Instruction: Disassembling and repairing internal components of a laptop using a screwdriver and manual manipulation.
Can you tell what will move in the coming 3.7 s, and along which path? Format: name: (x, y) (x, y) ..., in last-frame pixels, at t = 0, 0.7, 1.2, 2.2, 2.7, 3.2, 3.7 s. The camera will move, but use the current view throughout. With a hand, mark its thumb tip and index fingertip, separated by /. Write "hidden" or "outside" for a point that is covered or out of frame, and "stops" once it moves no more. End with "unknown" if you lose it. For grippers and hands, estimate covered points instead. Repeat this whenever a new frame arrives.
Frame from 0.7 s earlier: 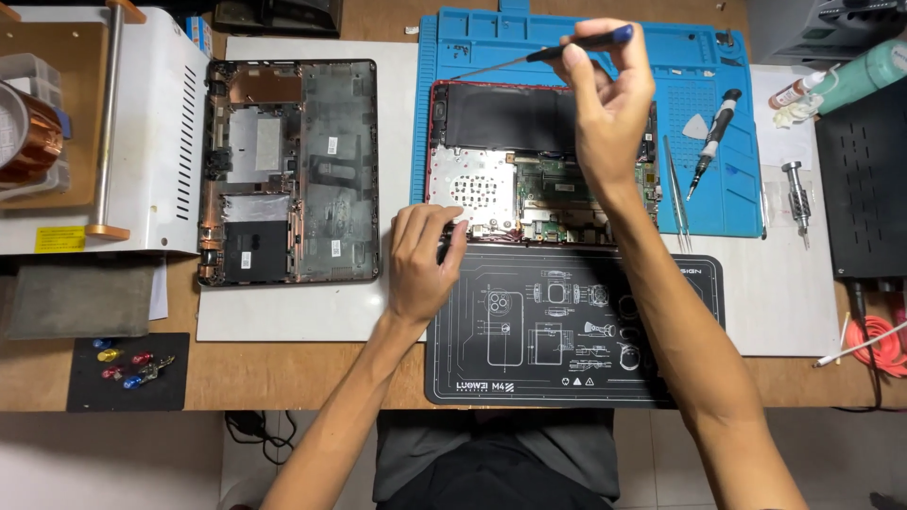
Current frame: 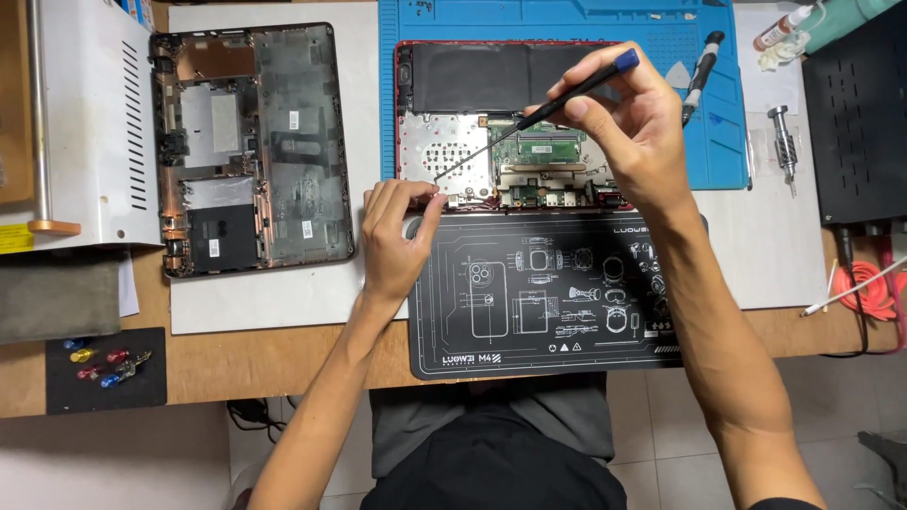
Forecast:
black screwdriver with blue cap: (540, 115) (549, 129) (634, 157) (640, 185) (650, 182) (634, 187) (620, 198)
left hand: (444, 196)/(436, 196) (451, 204)/(446, 206) (501, 235)/(497, 227) (594, 250)/(596, 247) (600, 242)/(597, 236) stops
right hand: (568, 99)/(574, 81) (568, 116)/(571, 100) (613, 170)/(602, 150) (619, 204)/(635, 197) (625, 201)/(639, 194) (614, 204)/(625, 196) (612, 211)/(627, 203)

